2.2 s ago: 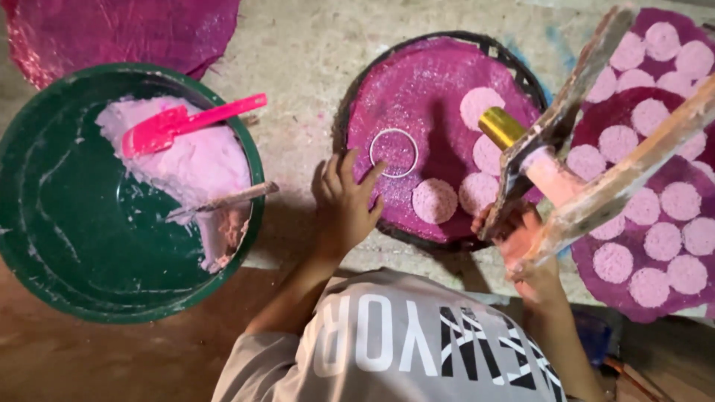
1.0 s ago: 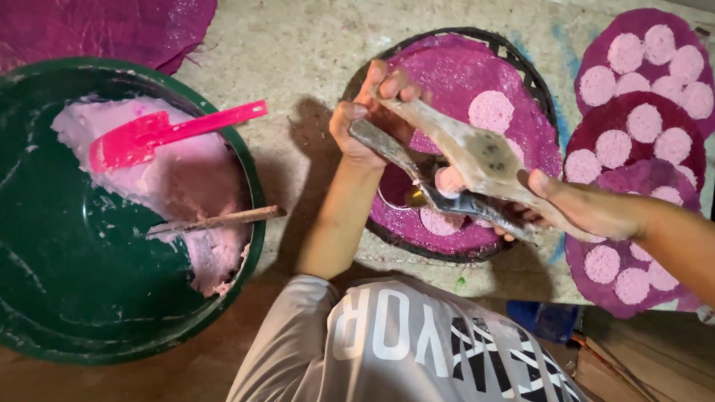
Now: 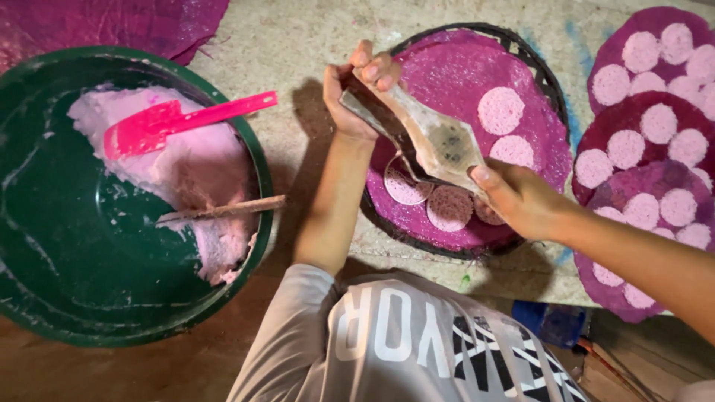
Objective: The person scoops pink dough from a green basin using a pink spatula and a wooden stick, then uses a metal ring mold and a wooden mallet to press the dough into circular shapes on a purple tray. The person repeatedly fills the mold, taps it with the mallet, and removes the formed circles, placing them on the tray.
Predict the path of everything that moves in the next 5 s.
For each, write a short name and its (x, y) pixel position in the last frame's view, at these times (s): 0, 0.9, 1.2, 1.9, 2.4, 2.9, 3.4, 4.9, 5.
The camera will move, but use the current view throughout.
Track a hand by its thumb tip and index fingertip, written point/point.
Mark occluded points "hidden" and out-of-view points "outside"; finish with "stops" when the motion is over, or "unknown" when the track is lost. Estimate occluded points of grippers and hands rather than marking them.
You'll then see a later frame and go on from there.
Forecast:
wooden dough press with brass nozzle: (433, 143) (438, 140) (472, 150) (644, 206) (534, 188) (485, 140) (492, 127) (536, 99) (556, 102)
white ring mold: (409, 180) (409, 180) (409, 180) (465, 153) (470, 160) stops
left hand: (335, 65)/(356, 66) (350, 58)/(370, 62) (397, 154)/(399, 100) (454, 180)/(474, 111) (479, 99)/(523, 94) (399, 54)/(419, 74) (419, 46)/(429, 65) (457, 136)/(456, 94) (440, 167)/(454, 116)
right hand: (481, 170)/(470, 188) (483, 166)/(468, 163) (544, 212)/(484, 186) (673, 291)/(591, 233) (583, 227)/(526, 239) (529, 156)/(524, 199) (532, 144)/(533, 168) (571, 136)/(549, 158) (588, 149)/(552, 163)

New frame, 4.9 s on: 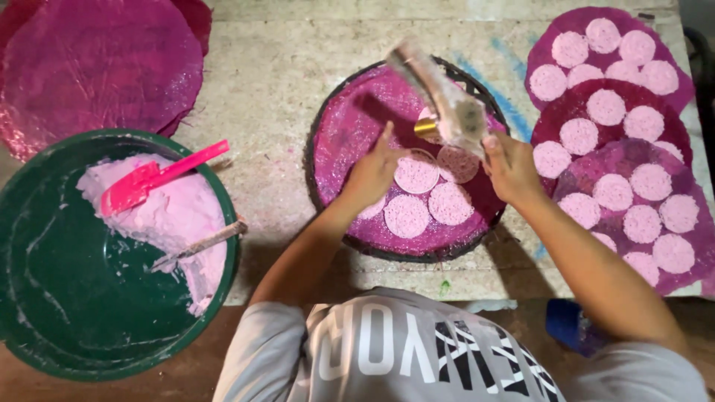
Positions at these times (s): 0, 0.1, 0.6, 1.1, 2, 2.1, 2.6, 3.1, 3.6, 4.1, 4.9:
wooden dough press with brass nozzle: (452, 112) (471, 110) (551, 172) (572, 187) (480, 198) (474, 198) (411, 218) (291, 253) (131, 292) outside (75, 360)
white ring mold: (416, 172) (416, 172) (419, 172) (418, 170) (361, 135) stops
left hand: (395, 157)/(389, 122) (388, 186)/(388, 140) (412, 189)/(406, 144) (427, 198)/(409, 139) (487, 285)/(511, 243) (482, 288)/(497, 252) (415, 312)/(418, 311) (279, 334)/(262, 346) outside outside outside/(75, 368)
right hand: (488, 136)/(484, 159) (507, 144)/(490, 163) (562, 225)/(514, 220) (582, 238)/(536, 226) (477, 236)/(469, 284) (471, 238)/(466, 288) (434, 241)/(426, 293) (350, 259)/(339, 315) (159, 322)/(188, 328) outside (142, 263)/(113, 259)

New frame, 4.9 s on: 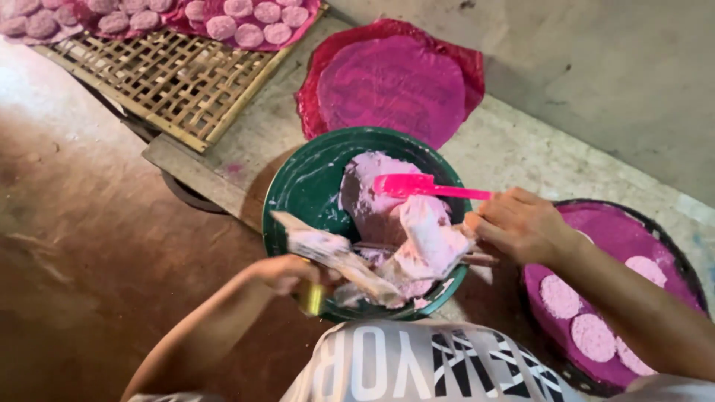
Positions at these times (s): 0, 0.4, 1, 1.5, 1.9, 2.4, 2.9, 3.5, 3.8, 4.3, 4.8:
wooden dough press with brass nozzle: (374, 262) (387, 254) (390, 259) (326, 225) (304, 217) (311, 214) (316, 211) (320, 217) (319, 217) (338, 226) (334, 209)
wooden stick: (475, 259) (475, 259) (475, 259) (475, 259) (475, 259) (475, 259) (421, 227) (406, 232) (399, 266) (427, 241) (421, 279)
left hand: (323, 280)/(354, 266) (378, 284)/(384, 272) (380, 290)/(386, 276) (326, 265)/(323, 244) (306, 258)/(309, 243) (327, 248)/(322, 233) (333, 246)/(330, 231) (340, 244)/(334, 235) (341, 240)/(336, 228) (360, 240)/(359, 201) (344, 225)/(340, 193)
right hand: (479, 234)/(473, 219) (468, 249)/(463, 231) (457, 263)/(482, 270) (520, 210)/(508, 205) (510, 238)/(492, 217) (503, 253)/(487, 234) (454, 257)/(460, 238) (445, 243)/(426, 222) (454, 278)/(422, 261) (475, 237)/(458, 227) (479, 267)/(476, 252)

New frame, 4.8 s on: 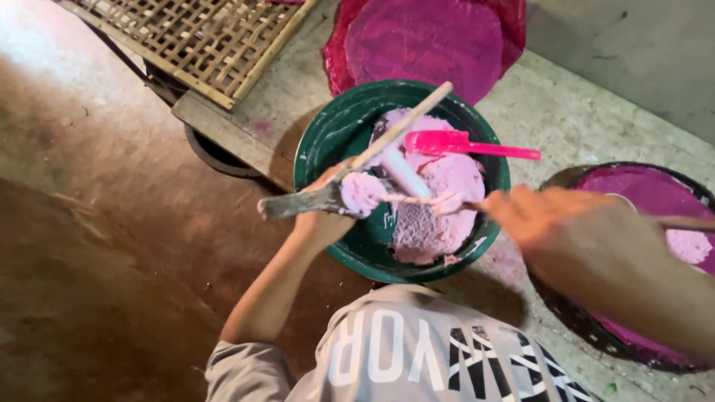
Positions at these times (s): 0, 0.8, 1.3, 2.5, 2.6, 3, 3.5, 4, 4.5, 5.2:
wooden dough press with brass nozzle: (357, 179) (325, 135) (335, 129) (369, 196) (350, 180) (370, 200) (362, 192) (317, 125) (325, 125) (343, 174)
wooden stick: (475, 207) (394, 186) (401, 181) (502, 203) (495, 204) (480, 205) (481, 208) (398, 214) (413, 219) (493, 221)
left hand: (369, 194)/(363, 162) (344, 140)/(317, 119) (353, 151)/(344, 122) (385, 222)/(390, 200) (368, 204)/(366, 192) (385, 220)/(390, 178) (375, 206)/(378, 168) (338, 146)/(296, 102) (342, 146)/(319, 111) (358, 222)/(347, 192)
right hand: (512, 229)/(508, 214) (416, 216)/(406, 189) (418, 207)/(410, 183) (443, 225)/(441, 213) (486, 220)/(475, 198) (423, 222)/(420, 212) (423, 216)/(420, 204) (413, 229)/(398, 211) (437, 241)/(421, 228) (501, 245)/(493, 240)

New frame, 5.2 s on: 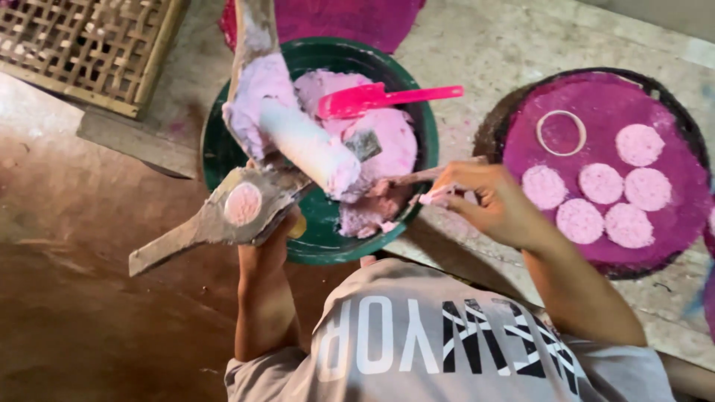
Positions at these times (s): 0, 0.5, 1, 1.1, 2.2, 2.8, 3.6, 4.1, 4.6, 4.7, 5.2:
wooden dough press with brass nozzle: (263, 168) (286, 212) (416, 199) (602, 235) (651, 239) outside (643, 208) (632, 170) (615, 167) (618, 162) (601, 163)
left hand: (293, 212)/(274, 184) (322, 247)/(302, 223) (438, 257)/(430, 224) (532, 274)/(540, 246) (614, 255)/(636, 221) (538, 179)/(506, 142) (588, 127)/(622, 117) (539, 95)/(562, 97) (527, 103)/(545, 105) (533, 96)/(549, 100) (523, 90)/(543, 96)
right hand: (437, 199)/(430, 196) (443, 183)/(439, 181) (596, 223)/(590, 186) outside (708, 315)/(639, 261) outside/(696, 261) outside/(632, 253) (697, 182)/(652, 226) (664, 177)/(648, 225) (668, 175)/(644, 201) (639, 181)/(632, 230)

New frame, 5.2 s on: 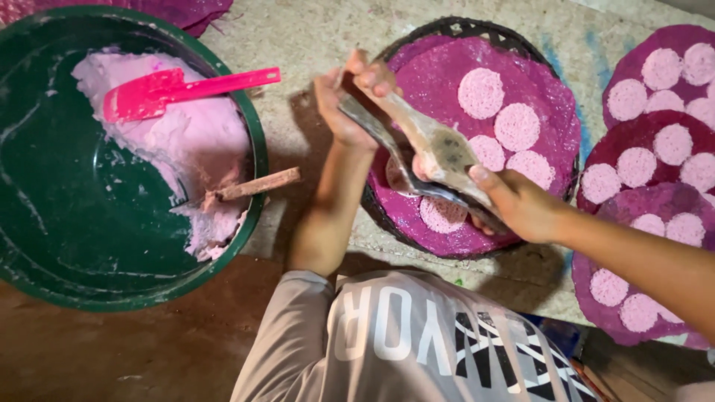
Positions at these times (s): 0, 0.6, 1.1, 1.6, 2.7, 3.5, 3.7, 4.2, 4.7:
wooden dough press with brass nozzle: (433, 154) (439, 135) (556, 155) (643, 195) (451, 109) (457, 110) (475, 98) (484, 87) (534, 74)
white ring mold: (409, 174) (409, 174) (420, 177) (443, 134) stops
left hand: (334, 70)/(355, 77) (340, 53)/(368, 56) (408, 211)/(421, 133) (431, 161)/(439, 88) (344, 31)/(375, 50) (361, 31)/(393, 53) (378, 25)/(411, 37) (391, 19)/(421, 27) (414, 130)/(420, 88)
right hand: (475, 168)/(477, 216) (481, 150)/(479, 183) (610, 224)/(524, 192) (675, 267)/(594, 217) (497, 116)/(499, 151) (504, 117)/(506, 153) (520, 109)/(525, 145) (529, 100)/(528, 128) (572, 120)/(540, 139)

